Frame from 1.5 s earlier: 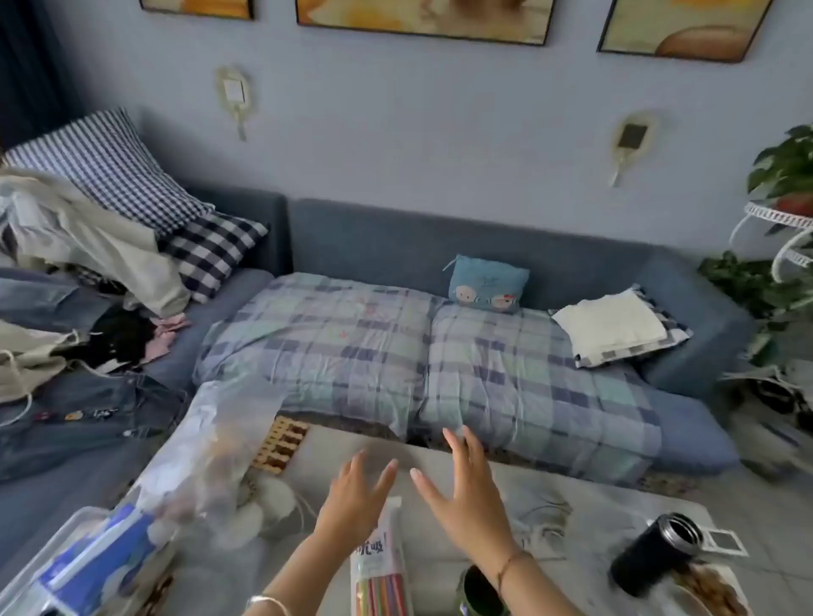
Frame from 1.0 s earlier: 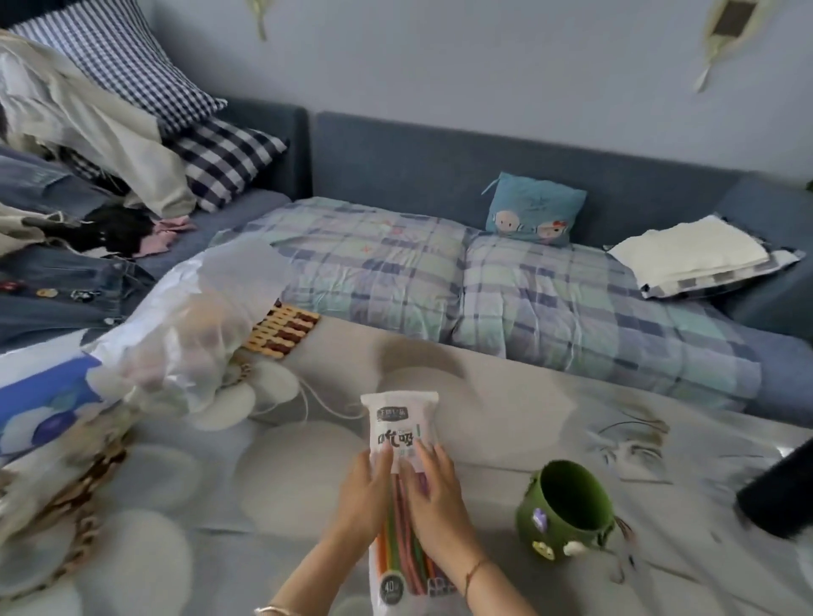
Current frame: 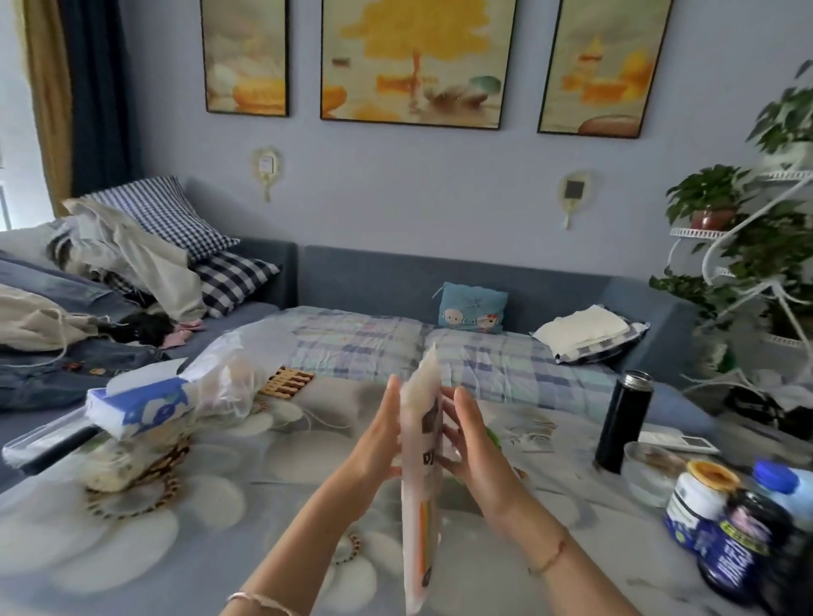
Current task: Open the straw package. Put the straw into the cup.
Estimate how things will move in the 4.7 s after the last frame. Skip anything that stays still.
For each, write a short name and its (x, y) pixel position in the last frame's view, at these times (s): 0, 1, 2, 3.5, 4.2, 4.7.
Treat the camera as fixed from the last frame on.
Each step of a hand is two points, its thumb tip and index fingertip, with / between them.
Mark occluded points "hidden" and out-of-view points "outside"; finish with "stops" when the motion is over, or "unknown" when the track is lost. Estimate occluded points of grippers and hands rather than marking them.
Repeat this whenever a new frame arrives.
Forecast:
white plastic straw package: (420, 476) (433, 561) (421, 521) (343, 426) (325, 464) (322, 470)
bunch of mostly red straws: hidden hidden hidden hidden (447, 452) (478, 459)
left hand: (396, 377)/(443, 403) (457, 438)/(440, 470) (408, 430)/(415, 458) (419, 458)/(382, 444) (379, 441)/(378, 447) (380, 445)/(381, 451)
right hand: (453, 392)/(427, 382) (442, 461)/(417, 468) (460, 404)/(450, 420) (435, 467)/(423, 460) (486, 429)/(481, 432) (479, 435)/(475, 440)

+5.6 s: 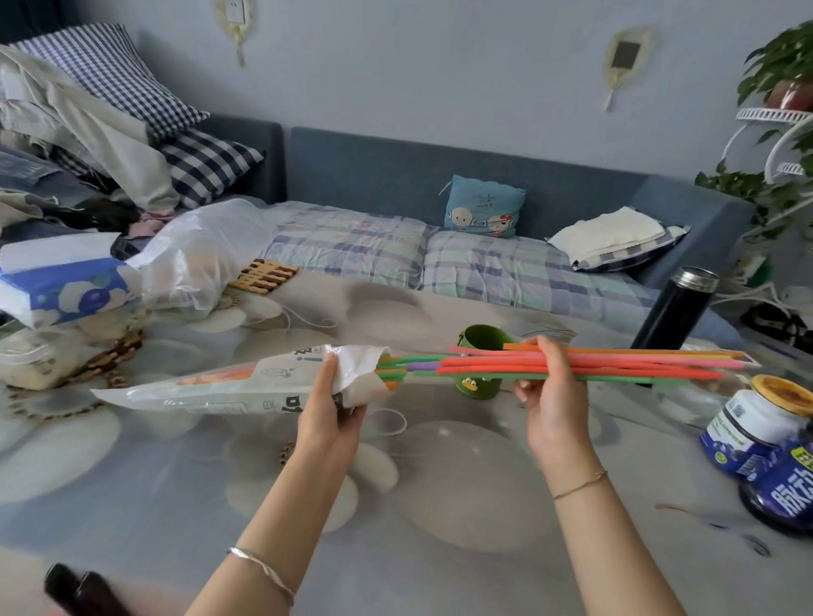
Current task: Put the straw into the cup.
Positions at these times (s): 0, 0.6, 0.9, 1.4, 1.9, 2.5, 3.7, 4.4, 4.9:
white plastic straw package: (254, 385) (269, 391) (292, 390) (229, 391) (292, 404) (225, 397) (316, 364) (287, 356) (328, 330)
bunch of mostly red straws: (572, 365) (601, 363) (548, 365) (626, 354) (555, 331) (539, 338) (658, 260) (697, 252) (569, 256)
single green straw: hidden hidden hidden hidden hidden hidden (440, 348) (450, 422) (450, 422)
left hand: (342, 353)/(349, 355) (353, 375)/(354, 375) (376, 384)/(377, 381) (324, 368)/(318, 373) (370, 400)/(353, 399) (320, 382)/(311, 379) (397, 358)/(409, 353) (380, 351)/(386, 348) (405, 327)/(407, 323)
right hand: (536, 337)/(530, 346) (545, 338)/(540, 355) (494, 342)/(482, 361) (575, 339)/(560, 361) (501, 339)/(492, 365) (480, 336)/(469, 356) (598, 252)/(584, 270) (615, 252)/(596, 274) (532, 266)/(521, 287)

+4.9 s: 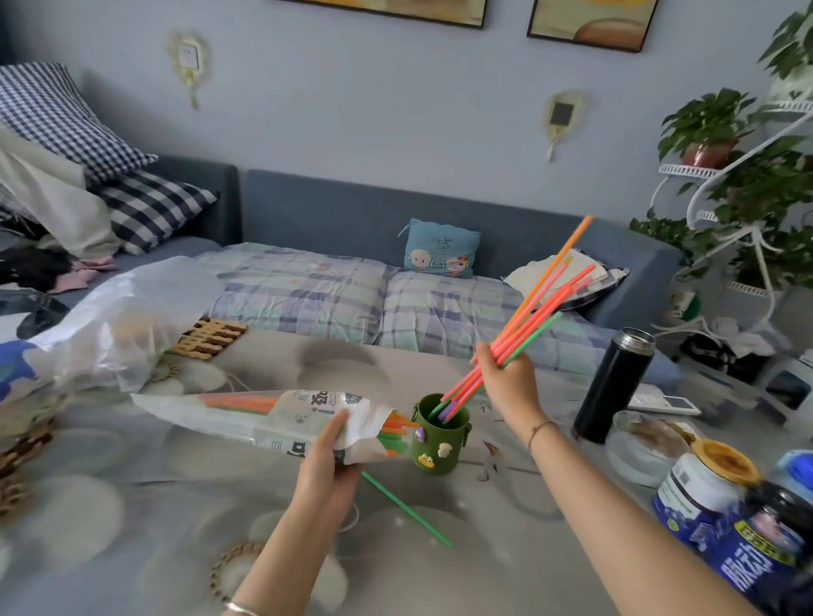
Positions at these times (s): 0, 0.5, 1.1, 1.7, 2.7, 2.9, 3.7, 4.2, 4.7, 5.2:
white plastic straw package: (269, 422) (279, 435) (231, 448) (208, 454) (243, 451) (249, 457) (229, 472) (229, 472) (245, 473) (230, 474)
bunch of mostly red straws: (514, 337) (474, 371) (460, 383) stops
single green straw: (404, 507) (404, 507) (404, 507) (393, 486) (497, 381) (497, 381) (497, 381) (497, 381) (497, 381) hidden
bunch of orange and green straws: hidden hidden hidden hidden hidden (384, 468) (445, 447) (500, 451) (506, 427) (540, 332)
left hand: (354, 411)/(357, 405) (353, 429)/(349, 422) (318, 435)/(325, 426) (303, 438)/(305, 430) (333, 439)/(333, 428) (340, 444)/(344, 438) (324, 441)/(328, 435) (323, 441)/(327, 434) (336, 446)/(337, 440) (324, 447)/(325, 441)
right hand: (481, 341)/(471, 363) (448, 392)/(444, 390) (460, 419)/(484, 416) (390, 487)/(401, 494) (420, 423)/(416, 437) (382, 451)/(383, 453) (469, 424)/(461, 444) (473, 424)/(468, 443) (450, 408)/(445, 425) (494, 341)/(490, 363)

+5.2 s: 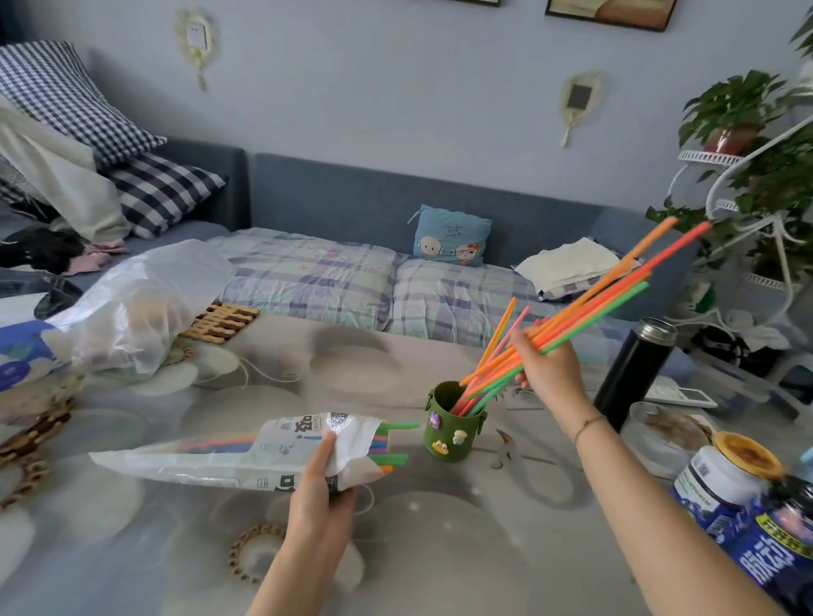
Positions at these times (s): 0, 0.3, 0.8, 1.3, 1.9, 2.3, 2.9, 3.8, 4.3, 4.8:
white plastic straw package: (248, 457) (253, 454) (249, 452) (257, 443) (227, 444) (230, 446) (237, 449) (243, 453) (244, 452) (262, 448)
bunch of orange and green straws: (565, 320) (510, 346) (497, 359) stops
small bunch of mostly green straws: hidden hidden hidden (405, 465) (417, 448) (446, 443) (467, 442) (512, 357) (503, 363) (511, 373)
left hand: (341, 432)/(341, 427) (341, 431)/(340, 423) (339, 429)/(330, 425) (353, 431)/(352, 423) (325, 422)/(320, 413) (326, 422)/(324, 413) (336, 422)/(333, 417) (337, 424)/(339, 420) (338, 427)/(328, 423) (357, 431)/(359, 429)
right hand: (514, 329)/(509, 351) (473, 362)/(481, 378) (486, 357)/(520, 348) (420, 424)/(408, 432) (462, 418)/(463, 433) (472, 416)/(464, 432) (448, 419)/(435, 438) (472, 373)/(482, 395) (483, 360)/(499, 361) (411, 427)/(407, 434)

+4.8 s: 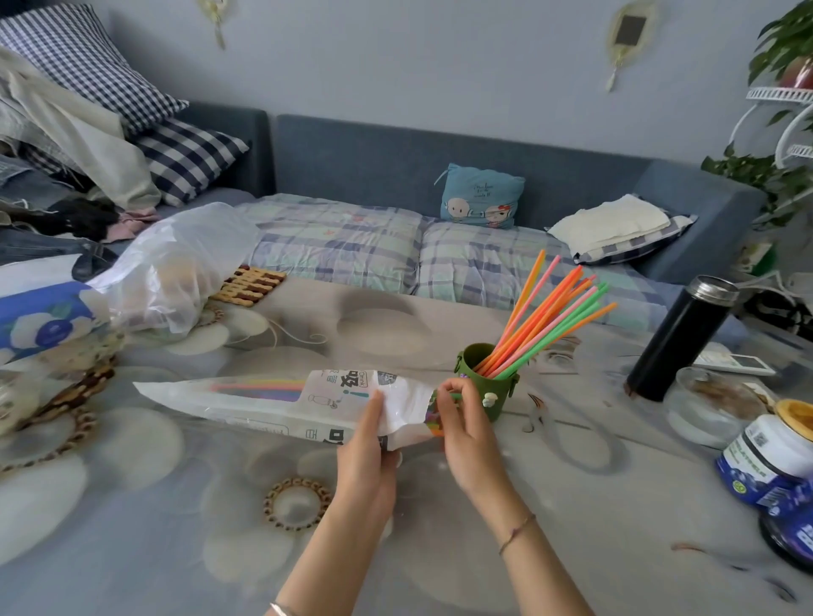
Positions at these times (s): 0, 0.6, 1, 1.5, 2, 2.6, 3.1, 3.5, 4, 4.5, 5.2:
white plastic straw package: (290, 405) (270, 395) (279, 397) (271, 399) (275, 399) (279, 382) (321, 394) (291, 336) (302, 383) (290, 402) (324, 410)
green and yellow straw bunch: (432, 406) (458, 386) (503, 390) (569, 357) (534, 328) (545, 329) stops
bunch of pink and green straws: hidden hidden hidden hidden hidden hidden hidden hidden (448, 433) (466, 390) (508, 398)
left hand: (384, 391)/(386, 389) (353, 378)/(372, 371) (366, 380)/(377, 374) (354, 378)/(365, 375) (360, 380)/(365, 376) (374, 376)/(358, 374) (353, 367)/(397, 367) (394, 380)/(380, 360) (374, 379)/(375, 371) (349, 372)/(360, 367) (385, 386)/(386, 381)
right hand: (439, 388)/(434, 395) (481, 385)/(483, 389) (508, 377)/(498, 381) (587, 335)/(568, 354) (510, 324)/(520, 349) (421, 389)/(415, 411) (417, 402)/(408, 383) (467, 393)/(430, 377) (448, 400)/(446, 397) (497, 359)/(498, 370) (474, 366)/(463, 386)

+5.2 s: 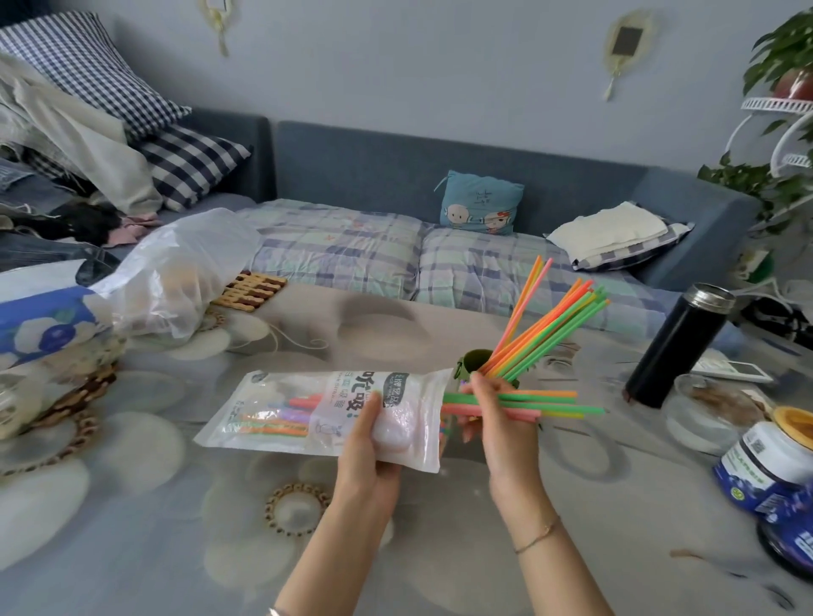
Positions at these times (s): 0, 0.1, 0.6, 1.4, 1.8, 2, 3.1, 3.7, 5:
white plastic straw package: (325, 415) (314, 414) (293, 409) (270, 412) (279, 410) (284, 412) (290, 408) (299, 412) (292, 388)
bunch of pink and green straws: (508, 404) (526, 389) (589, 317) (523, 336) (518, 314) (517, 312) (515, 314) (519, 320) (523, 322)
left hand: (386, 391)/(387, 386) (375, 388)/(381, 387) (356, 382)/(366, 379) (339, 384)/(336, 380) (342, 382)/(337, 384) (348, 386)/(348, 382) (359, 384)/(350, 387) (364, 390)/(367, 386) (374, 388)/(363, 378)
right hand: (474, 372)/(464, 392) (523, 352)/(506, 379) (624, 264)/(613, 295) (496, 317)/(502, 359) (487, 307)/(494, 334) (496, 290)/(498, 320) (503, 329)/(533, 286) (511, 334)/(536, 291) (442, 403)/(436, 413)

